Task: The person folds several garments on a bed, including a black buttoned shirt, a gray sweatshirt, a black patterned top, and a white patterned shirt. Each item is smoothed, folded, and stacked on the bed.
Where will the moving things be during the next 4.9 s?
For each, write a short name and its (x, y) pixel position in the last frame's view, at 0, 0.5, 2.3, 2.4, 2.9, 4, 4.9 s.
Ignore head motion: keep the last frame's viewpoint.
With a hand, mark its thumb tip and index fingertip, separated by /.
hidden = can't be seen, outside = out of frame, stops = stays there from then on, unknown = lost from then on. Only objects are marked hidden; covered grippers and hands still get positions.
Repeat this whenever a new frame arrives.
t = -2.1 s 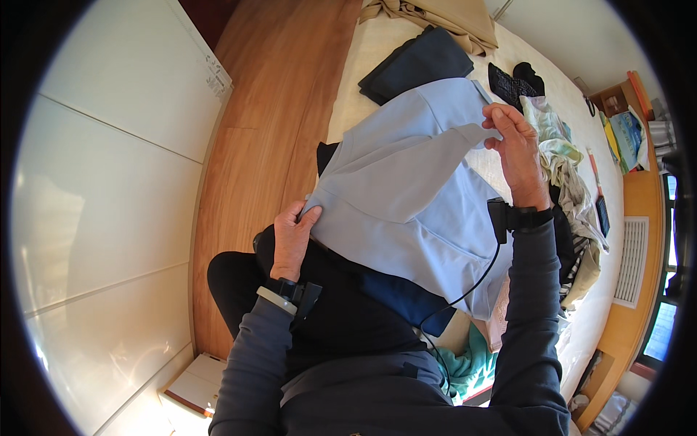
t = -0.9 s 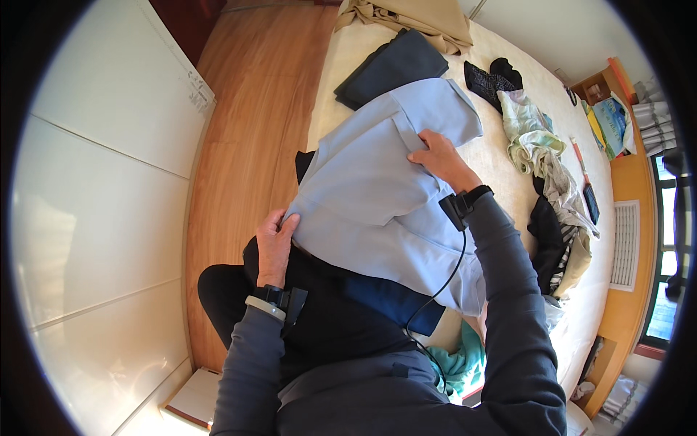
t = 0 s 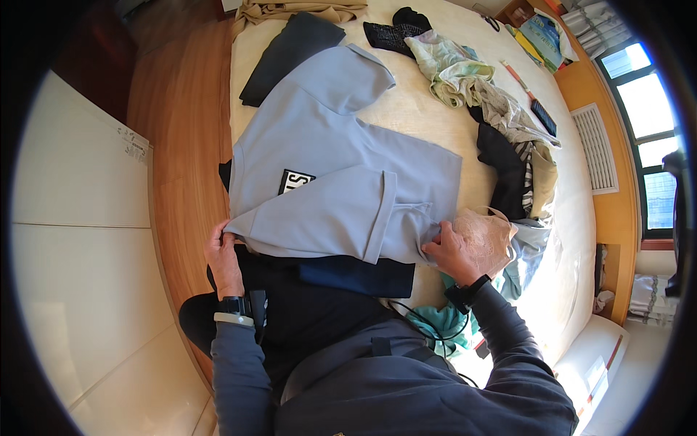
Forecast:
gray-blue sweatshirt: (338, 174) (337, 171) (323, 174) (322, 174) (332, 199) (336, 201) (346, 185)
left hand: (230, 228)/(233, 219) (228, 227)/(231, 221) (228, 229)/(227, 221) (228, 230)/(227, 221) (229, 231)/(224, 220) (269, 294)/(255, 256) (279, 195)/(269, 160)
right hand: (429, 245)/(439, 234) (442, 230)/(442, 214) (371, 77)/(369, 66) (369, 82)/(364, 67) (392, 241)/(374, 227) (347, 273)/(324, 238) (407, 175)/(398, 167)

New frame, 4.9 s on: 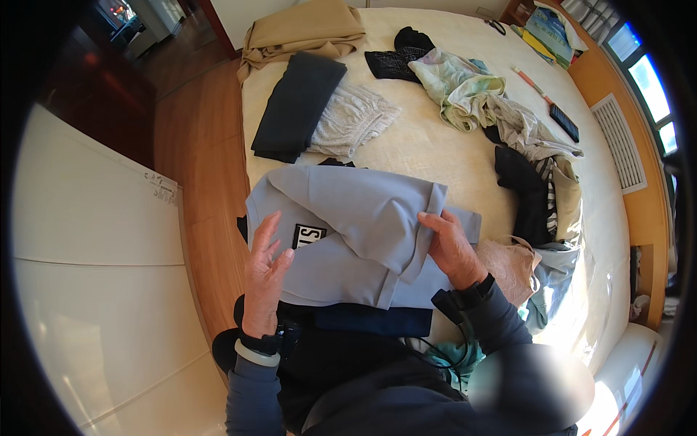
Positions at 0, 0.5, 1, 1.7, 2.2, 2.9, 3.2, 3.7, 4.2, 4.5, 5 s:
gray-blue sweatshirt: (359, 231) (365, 242) (365, 248) (365, 249) (359, 247) (304, 234) (302, 249) (304, 258) (304, 297) (287, 330) (301, 222)
left hand: (291, 250)/(280, 216) (313, 205)/(308, 171) (277, 197)/(289, 192) (342, 239)/(333, 196) (359, 263)/(367, 227) (340, 282)/(334, 247) (345, 298)/(336, 263) (285, 327)/(308, 312) (301, 352)/(291, 323) (267, 376)/(252, 331) (174, 236)/(203, 182)
right hand: (419, 217)/(411, 207) (403, 258)/(395, 229) (374, 320)/(340, 308) (462, 250)/(481, 235) (437, 251)/(450, 232) (238, 261)/(247, 216) (368, 229)/(382, 207) (345, 274)/(343, 258) (369, 267)/(362, 266) (343, 319)/(333, 306) (401, 266)/(385, 240)

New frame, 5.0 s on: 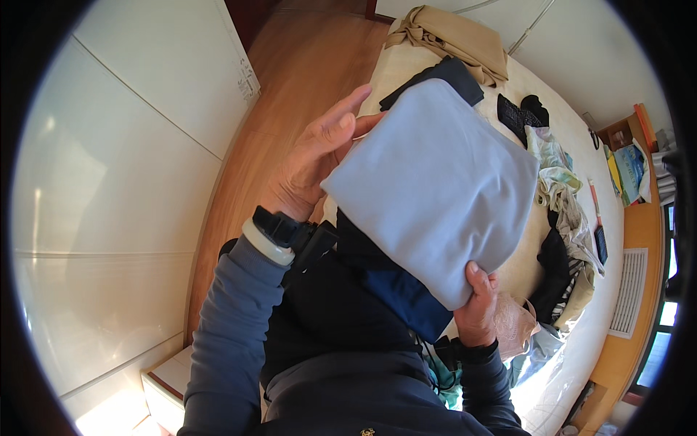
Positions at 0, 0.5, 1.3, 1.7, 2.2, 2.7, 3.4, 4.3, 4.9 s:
gray-blue sweatshirt: (436, 187) (403, 200) (390, 198) (397, 200) (411, 183) (402, 187) (398, 187) stops
black patterned top: (521, 113) (521, 113) (521, 113) (521, 113) (521, 113) (521, 113) (521, 113) (521, 113) (515, 187)
bunch of black, striped and tan clothes: (562, 272) (562, 272) (562, 272) (562, 272) (562, 272) (555, 282) (570, 336) stops
left hand: (346, 118)/(363, 97) (363, 220)/(356, 193) (342, 214)/(336, 199) (342, 215)/(338, 199) (352, 204)/(341, 181) (340, 206)/(331, 191) (331, 204)/(329, 194) (342, 223)/(337, 203) (345, 222)/(340, 201)
right hand: (470, 269)/(464, 243) (372, 265)/(363, 255) (428, 210)/(456, 193) (426, 181)/(434, 180) (448, 180)/(467, 159) (550, 291)/(564, 280) (565, 372)/(563, 381) (536, 241)/(537, 236) (466, 291)/(451, 271)

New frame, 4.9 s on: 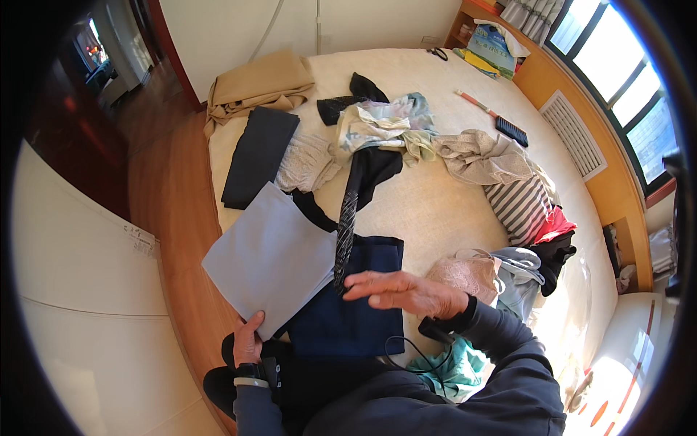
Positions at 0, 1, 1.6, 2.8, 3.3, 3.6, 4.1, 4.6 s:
gray-blue sweatshirt: (270, 257) (259, 266) (259, 261) (231, 289) stops
black patterned top: (362, 180) (339, 238) (339, 238) (321, 208) (313, 287) (319, 269) (296, 309) (156, 426)
white and green patterned shirt: (383, 128) (383, 128) (347, 157) (406, 183) stops
peach lace garment: (463, 278) (535, 279) (514, 306) stops
left hand: (260, 313)/(252, 296) (261, 312)/(260, 298) (261, 315)/(256, 297) (256, 357)/(260, 333) (273, 386)/(260, 354) (293, 380)/(266, 349) (264, 357)/(263, 334) (253, 360)/(208, 309)
right hand: (372, 308)/(349, 300) (490, 292)/(496, 287) (348, 198)/(344, 184) (291, 304)/(296, 295) (305, 361)/(296, 355) (274, 333)/(257, 312) (278, 236)/(241, 223) (158, 189)/(88, 174)

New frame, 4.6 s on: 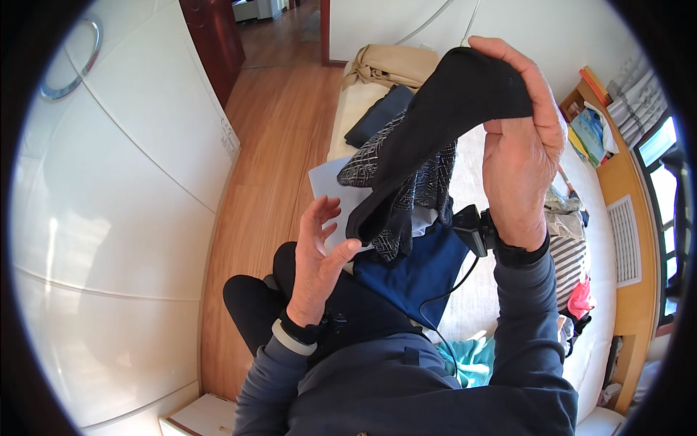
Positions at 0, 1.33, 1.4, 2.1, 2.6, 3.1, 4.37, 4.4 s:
black patterned top: (419, 153) (524, 237) (521, 227) (384, 234) (382, 242) (374, 255) (376, 239) (377, 238)
left hand: (360, 241)/(324, 194) (458, 302)/(467, 253) (455, 294)/(462, 254) (310, 309)/(311, 299) (285, 302)/(289, 289) (276, 324)/(279, 303) (283, 307)/(287, 308) (283, 307)/(287, 307)
right hand: (498, 75)/(479, 44) (634, 105)/(634, 83) (622, 83)/(616, 64) (468, 284)/(478, 277) (486, 290)/(486, 286) (463, 349)/(470, 348) (478, 145)/(483, 132) (477, 159)/(481, 148)

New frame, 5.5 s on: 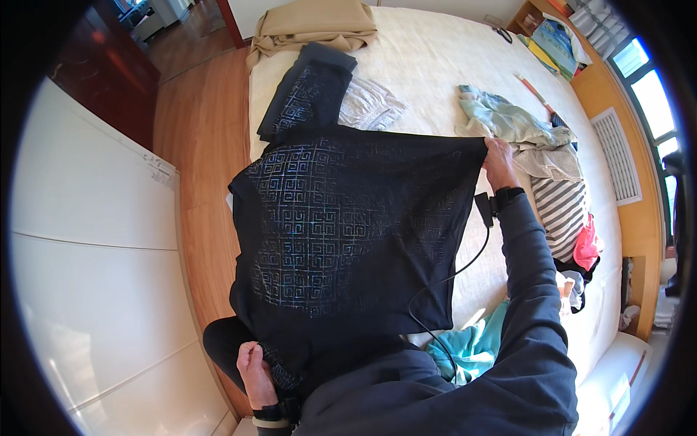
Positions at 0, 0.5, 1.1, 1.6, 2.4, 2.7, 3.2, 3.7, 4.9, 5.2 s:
black patterned top: (343, 229) (341, 234) (344, 240) (343, 238) (341, 242) (340, 242) (348, 199) (345, 209) (341, 233) (340, 233)
left hand: (257, 346)/(260, 346) (260, 346)/(259, 339) (256, 347)/(258, 347) (269, 357)/(272, 347) (258, 369)/(259, 352) (280, 378)/(283, 364) (254, 254)/(234, 229) (257, 260)/(254, 253) (247, 304)/(249, 283) (294, 302)/(298, 293)
right hand: (484, 137)/(480, 141) (455, 172)/(463, 164) (435, 277)/(444, 250) (450, 290)/(455, 285) (464, 297)/(459, 293) (467, 301)/(464, 282) (477, 248)/(469, 242) (446, 282)/(449, 267) (442, 217)/(432, 205) (353, 167)/(353, 158)

